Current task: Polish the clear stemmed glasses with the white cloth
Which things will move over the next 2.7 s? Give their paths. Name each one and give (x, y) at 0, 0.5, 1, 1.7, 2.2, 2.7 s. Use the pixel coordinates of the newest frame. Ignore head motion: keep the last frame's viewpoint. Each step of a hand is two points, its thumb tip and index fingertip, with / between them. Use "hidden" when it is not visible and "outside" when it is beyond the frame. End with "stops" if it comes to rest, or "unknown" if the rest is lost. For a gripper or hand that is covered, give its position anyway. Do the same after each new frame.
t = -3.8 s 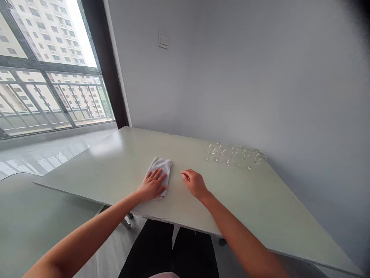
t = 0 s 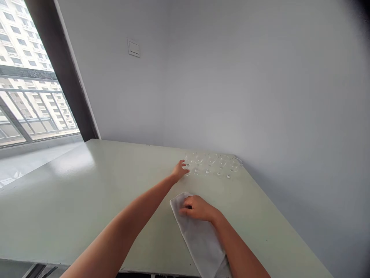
clear stemmed glass: (188, 163) (163, 160) (116, 155) stops
clear stemmed glass: (198, 164) (198, 164) (198, 164) (198, 164) (178, 165) (114, 165)
left hand: (189, 171)/(185, 161) (166, 163)/(166, 161) (118, 154)/(117, 154) (199, 171)/(196, 162) (182, 166)/(181, 166) (121, 164)/(119, 164)

